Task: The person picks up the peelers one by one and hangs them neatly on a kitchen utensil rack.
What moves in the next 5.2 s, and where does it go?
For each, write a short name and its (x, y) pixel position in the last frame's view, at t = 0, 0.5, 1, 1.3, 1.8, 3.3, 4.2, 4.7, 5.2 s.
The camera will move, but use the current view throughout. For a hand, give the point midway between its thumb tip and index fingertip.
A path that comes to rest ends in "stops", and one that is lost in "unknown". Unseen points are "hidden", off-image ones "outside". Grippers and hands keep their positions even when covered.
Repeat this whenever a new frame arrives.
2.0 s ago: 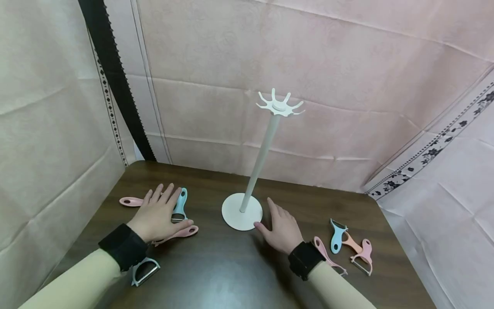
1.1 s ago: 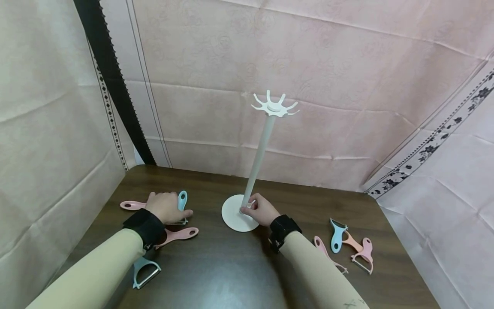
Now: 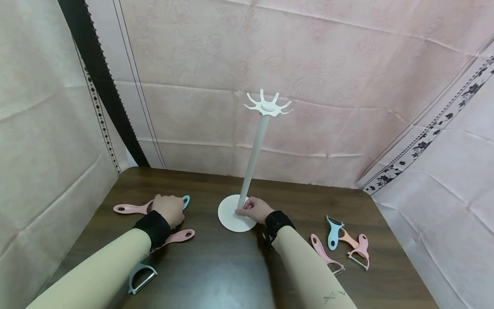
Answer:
light blue peeler: (185, 203) (188, 199) (191, 192) (195, 166) (213, 135) (252, 97) (253, 96) (253, 102) (254, 113)
left hand: (177, 216) (182, 209) (180, 201) (186, 178) (208, 144) (248, 114) (250, 112) (248, 117) (249, 125)

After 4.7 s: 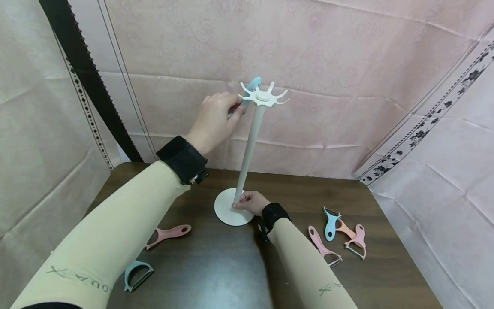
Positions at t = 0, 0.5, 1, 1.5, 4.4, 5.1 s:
light blue peeler: (248, 94) (249, 105) (243, 105) stops
left hand: (242, 109) (244, 117) (239, 119) (237, 118) unknown

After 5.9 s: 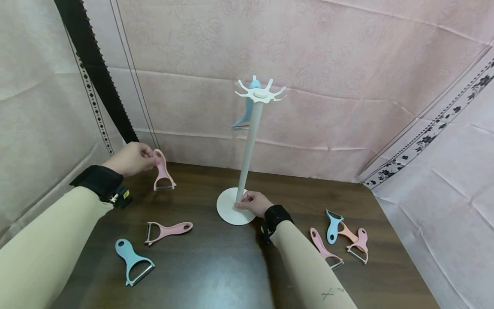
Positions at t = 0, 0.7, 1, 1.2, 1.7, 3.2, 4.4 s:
pink peeler: (162, 170) (195, 136) (204, 124) (209, 120) (224, 110) (232, 105) (232, 106)
left hand: (154, 161) (187, 122) (197, 109) (203, 105) (219, 91) (230, 86) (234, 88)

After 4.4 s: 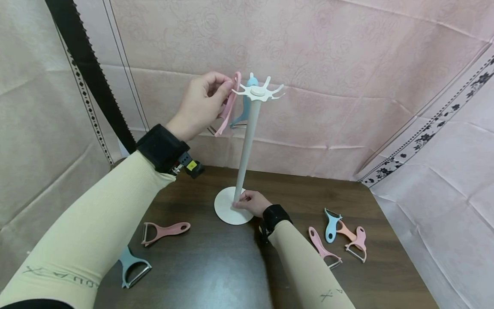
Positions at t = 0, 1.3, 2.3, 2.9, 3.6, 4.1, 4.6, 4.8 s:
pink peeler: (229, 105) (240, 108) stops
pink peeler: (167, 231) (167, 231) (167, 231) (170, 231) (168, 231) (174, 204) (189, 141) (202, 129)
left hand: (231, 86) (193, 167) (163, 231) (163, 235) (162, 235) (172, 205) (189, 144) (200, 132)

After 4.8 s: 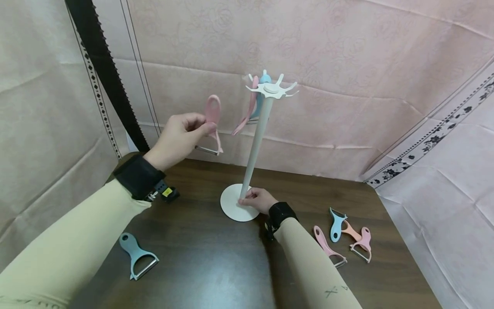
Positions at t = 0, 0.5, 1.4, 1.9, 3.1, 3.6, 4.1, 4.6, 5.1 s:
pink peeler: (212, 125) (227, 117) (234, 115) (236, 114) (239, 113) (240, 112) (240, 112) (240, 112) (244, 113)
left hand: (211, 129) (227, 121) (234, 118) (236, 117) (239, 114) (240, 115) (239, 115) (236, 116) (223, 129)

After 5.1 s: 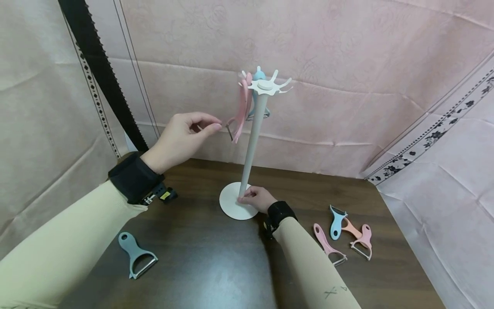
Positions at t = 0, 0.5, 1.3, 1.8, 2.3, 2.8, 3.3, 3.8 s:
light blue peeler: (135, 251) (135, 251) (135, 251) (135, 251) (135, 253) (155, 235) (160, 222) (161, 216)
left hand: (218, 127) (205, 158) (151, 227) (133, 236) (124, 241) (138, 237) (146, 230) (143, 221)

